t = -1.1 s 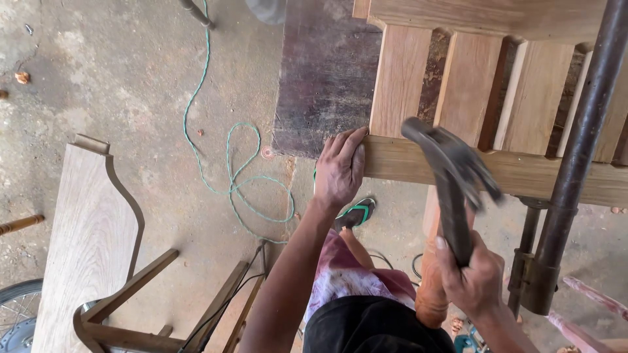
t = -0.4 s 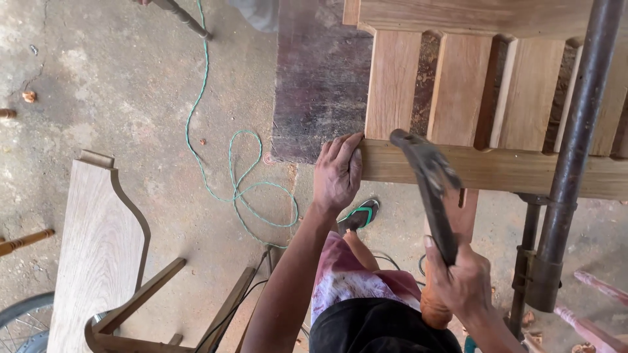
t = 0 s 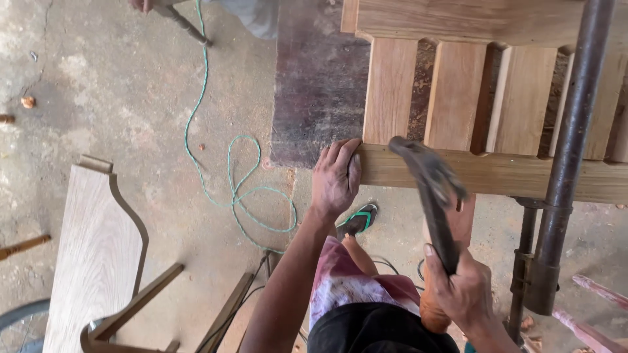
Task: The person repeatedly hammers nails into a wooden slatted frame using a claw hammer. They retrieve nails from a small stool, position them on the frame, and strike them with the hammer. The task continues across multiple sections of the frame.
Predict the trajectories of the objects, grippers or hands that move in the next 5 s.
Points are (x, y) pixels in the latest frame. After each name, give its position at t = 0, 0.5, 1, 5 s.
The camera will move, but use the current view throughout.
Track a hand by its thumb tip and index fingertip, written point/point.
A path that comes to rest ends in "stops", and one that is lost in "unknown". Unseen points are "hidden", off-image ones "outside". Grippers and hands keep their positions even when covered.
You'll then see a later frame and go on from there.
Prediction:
claw hammer with dark handle: (433, 199) (454, 222) (419, 195) outside
right hand: (425, 246)/(437, 245) (429, 254)/(435, 249) (426, 248)/(437, 248) outside

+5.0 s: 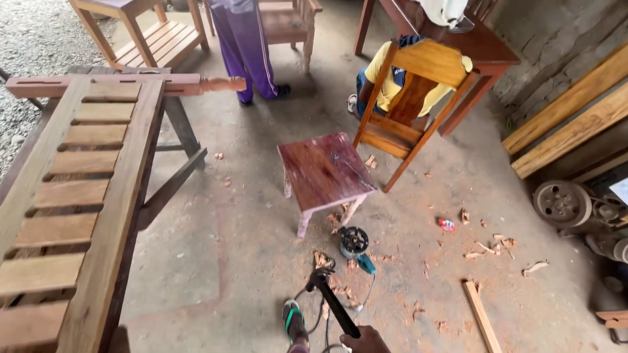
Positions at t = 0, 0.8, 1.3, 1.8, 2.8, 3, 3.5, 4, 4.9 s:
claw hammer with dark handle: (334, 300) (242, 202) (180, 136) (137, 130) (192, 132) (180, 131) (144, 127) (134, 123) (234, 135)

